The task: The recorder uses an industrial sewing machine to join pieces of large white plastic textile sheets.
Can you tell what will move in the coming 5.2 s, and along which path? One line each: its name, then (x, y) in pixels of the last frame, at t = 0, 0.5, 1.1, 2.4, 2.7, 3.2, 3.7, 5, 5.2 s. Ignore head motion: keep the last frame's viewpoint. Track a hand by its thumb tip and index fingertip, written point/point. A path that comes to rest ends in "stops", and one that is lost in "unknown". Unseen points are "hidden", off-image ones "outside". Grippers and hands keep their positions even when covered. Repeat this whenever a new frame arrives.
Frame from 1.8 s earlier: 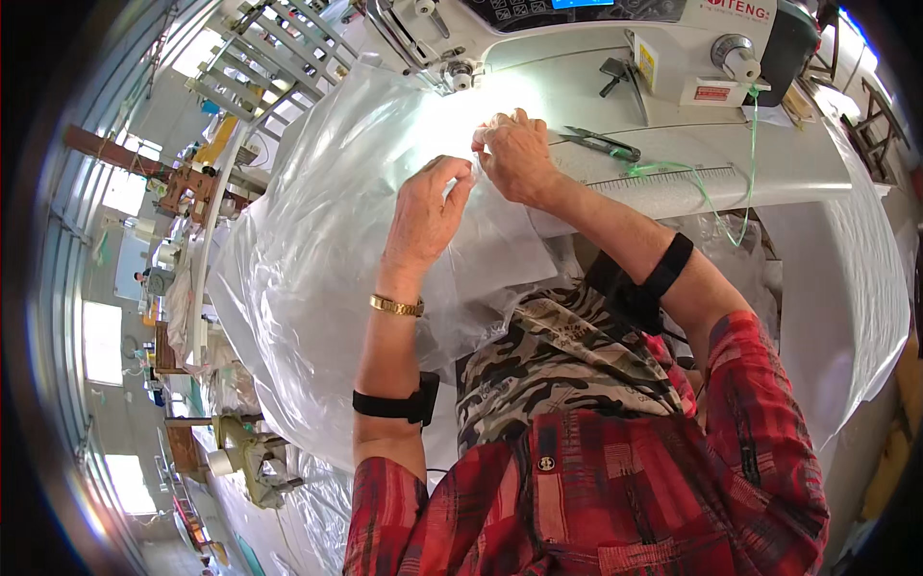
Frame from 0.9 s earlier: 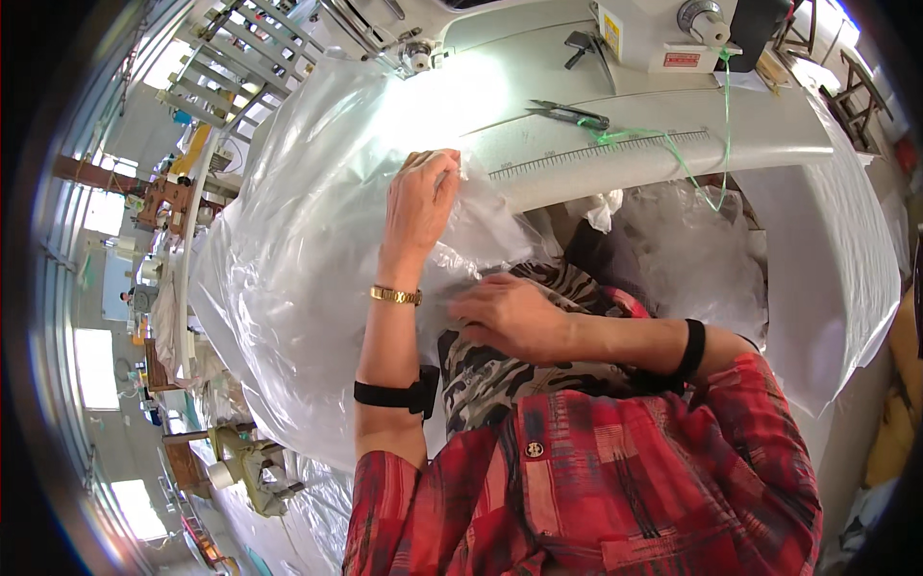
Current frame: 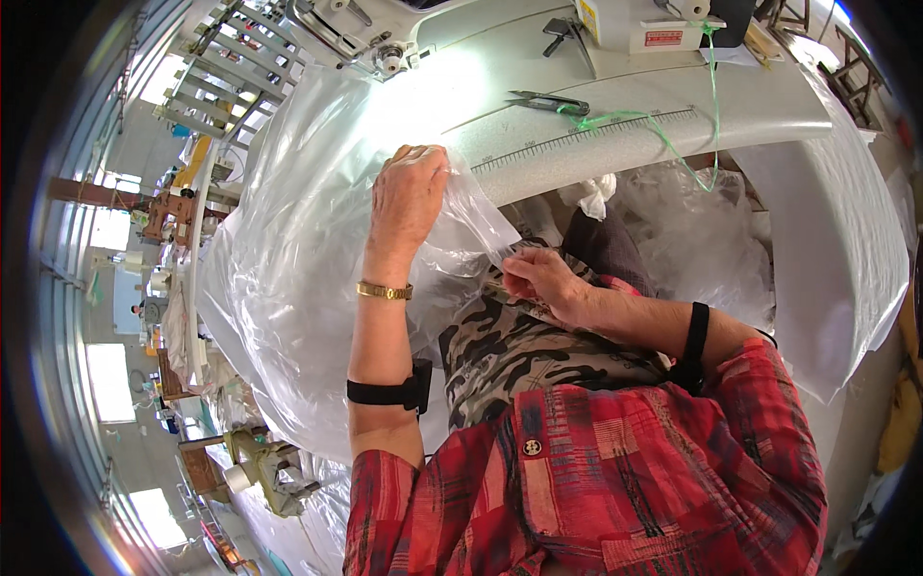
large translucent white plastic sheet: (325, 248) (328, 249) (325, 260) (322, 263) (319, 260) (309, 248) (291, 247) (300, 289) (307, 292)
left hand: (444, 169)/(440, 165) (444, 169)/(439, 166) (451, 181)/(446, 172) (457, 196)/(450, 178) (459, 197)/(446, 173) (442, 172)/(431, 154) (425, 131)/(409, 121) (427, 185)/(433, 165) (431, 188)/(435, 169)
right hand: (503, 260)/(504, 274) (492, 250)/(508, 230) (489, 244)/(512, 261) (512, 265)/(524, 265) (498, 277)/(507, 274) (477, 245)/(485, 243) (439, 182)/(451, 181) (453, 160)/(479, 159) (464, 165)/(484, 162)

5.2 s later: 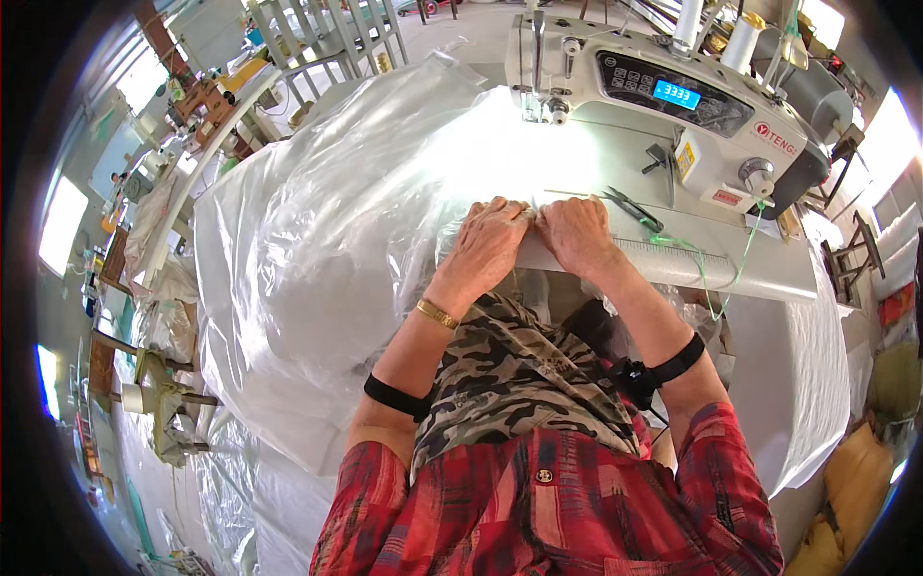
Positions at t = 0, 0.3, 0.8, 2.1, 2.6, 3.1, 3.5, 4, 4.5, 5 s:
large translucent white plastic sheet: (343, 259) (342, 261) (338, 242) (347, 194) (343, 199) (353, 202) (350, 192) stops
left hand: (514, 229)/(523, 215) (516, 228)/(530, 211) (529, 241)/(532, 226) (510, 188)/(509, 182) (510, 189)/(516, 181) (499, 189)/(500, 184) (494, 179)/(491, 173) (507, 191)/(507, 176) (514, 198)/(518, 184) (520, 197)/(516, 178)
right hand: (542, 224)/(557, 230) (556, 236)/(552, 230) (549, 205)/(549, 196) (538, 183)/(538, 176) (539, 188)/(536, 184) (543, 189)/(535, 180) (540, 193)/(536, 180) (533, 186)/(541, 165) (533, 190)/(532, 178) (531, 186)/(531, 184)

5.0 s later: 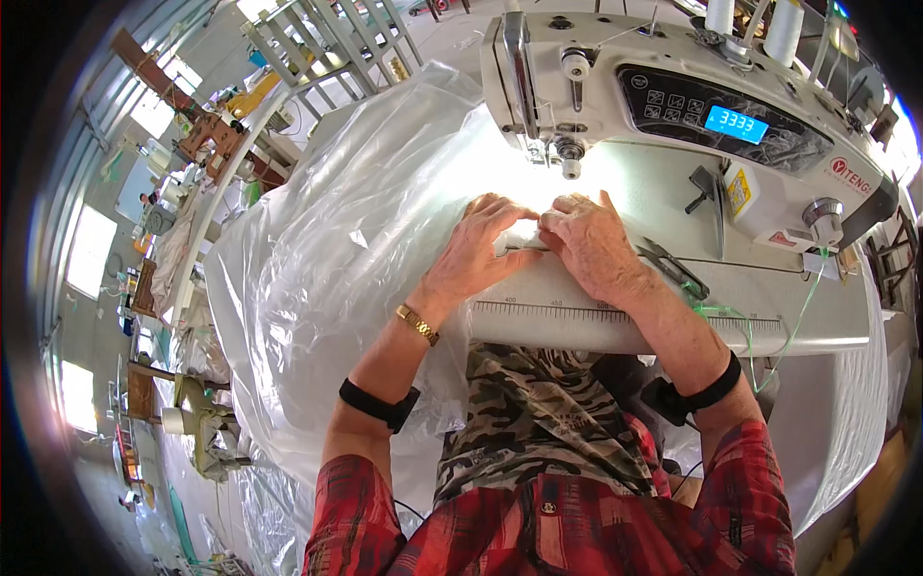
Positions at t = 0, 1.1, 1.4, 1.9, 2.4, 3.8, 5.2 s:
large translucent white plastic sheet: (339, 268) (338, 271) (340, 271) (339, 271) (341, 273) (342, 270) (357, 295)
left hand: (535, 253)/(529, 229) (535, 223)/(528, 211) (534, 227)/(528, 212) (528, 218)/(517, 208) (531, 214)/(516, 200) (520, 211)/(518, 205) (353, 169)/(356, 154)
right hand: (548, 236)/(549, 232) (553, 224)/(550, 212) (551, 221)/(551, 214) (550, 208)/(552, 206) (555, 209)/(551, 199) (567, 238)/(567, 239) (571, 218)/(568, 215)

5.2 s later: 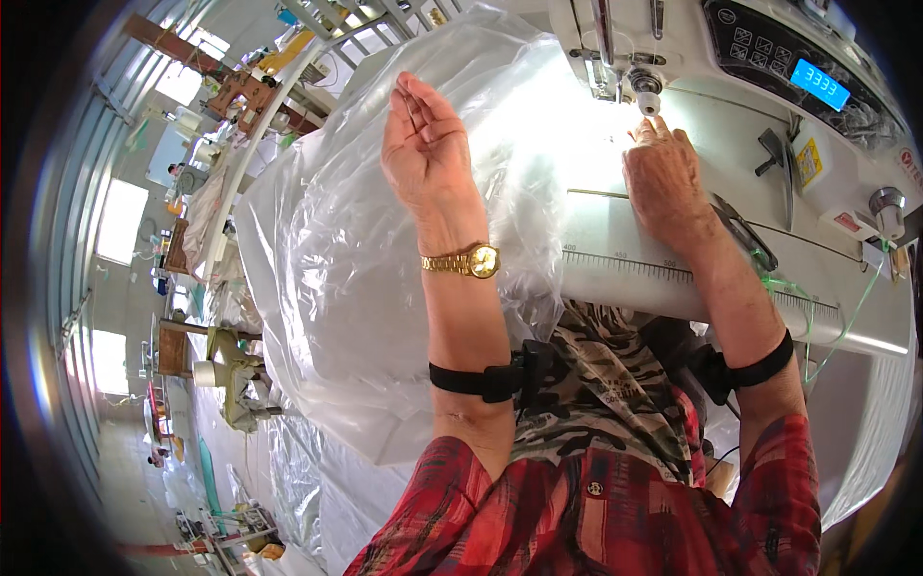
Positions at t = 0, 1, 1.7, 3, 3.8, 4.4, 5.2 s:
large translucent white plastic sheet: (397, 238) (392, 237) (385, 257) stops
left hand: (394, 102)/(398, 86) (641, 364)/(654, 363) (588, 374)/(595, 368) (615, 370)/(623, 365) (474, 410)/(478, 398) (471, 413)/(474, 403) (495, 469)/(496, 461)
right hand: (634, 166)/(631, 163) (634, 169)/(636, 166) (613, 218)/(615, 209) (664, 258)/(672, 241) (652, 278)/(662, 254) (633, 322)/(644, 267) (643, 343)/(641, 281)

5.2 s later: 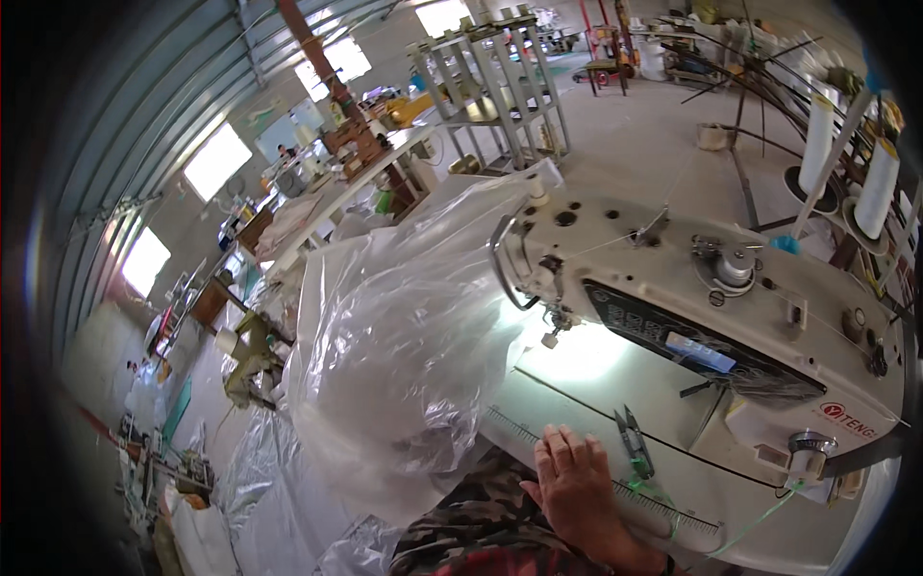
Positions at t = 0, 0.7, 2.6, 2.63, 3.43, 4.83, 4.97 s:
large translucent white plastic sheet: (404, 353) (404, 353) (404, 353) (404, 353) (404, 353) (422, 371) (412, 371)
left hand: (417, 538)/(422, 533) (426, 572)/(431, 569) outside outside outside (309, 371)/(314, 370) (272, 386)/(274, 371)
right hand: (527, 488)/(542, 447) (543, 480)/(550, 443) (568, 416)/(571, 389) (564, 419)/(568, 389) (556, 422)/(561, 395) (519, 494)/(520, 482) (524, 483)/(523, 474)

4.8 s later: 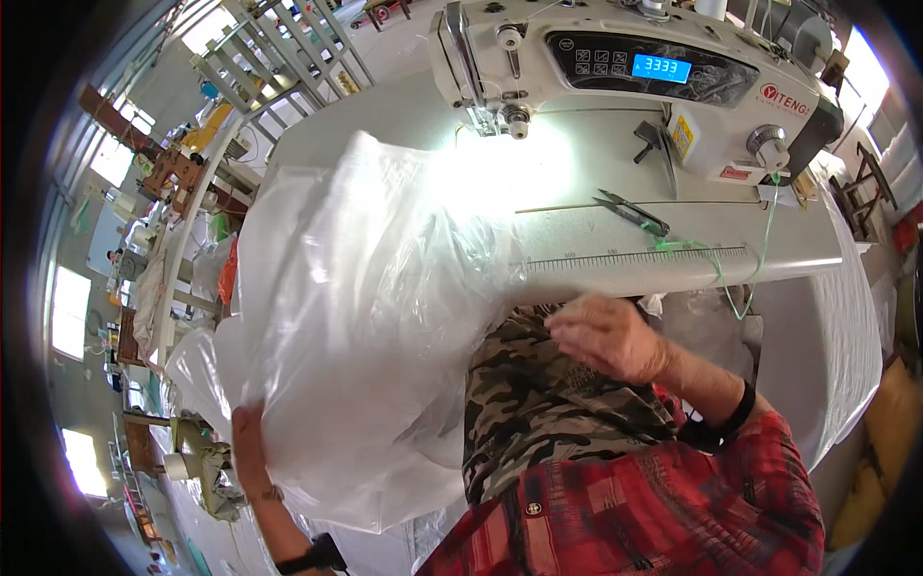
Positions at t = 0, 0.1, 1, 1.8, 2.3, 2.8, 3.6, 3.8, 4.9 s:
large translucent white plastic sheet: (361, 324) (353, 325) (364, 321) (357, 349) (356, 361) (351, 375) (363, 372) (365, 366) (334, 326)
left hand: (256, 408)/(259, 404) (234, 453)/(224, 435) (379, 247)/(369, 227) (505, 357)/(498, 351) (507, 370)/(497, 369) (500, 377)/(495, 365) (520, 378)/(515, 354) (526, 372)/(529, 349) (456, 243)/(439, 213)
right hand: (565, 341)/(557, 327) (549, 341)/(540, 335) (469, 373)/(463, 373) (494, 423)/(500, 429) (496, 440)/(508, 433) (523, 233)/(511, 214) (514, 189)/(512, 180) (517, 195)/(516, 191) (518, 208)/(517, 199)

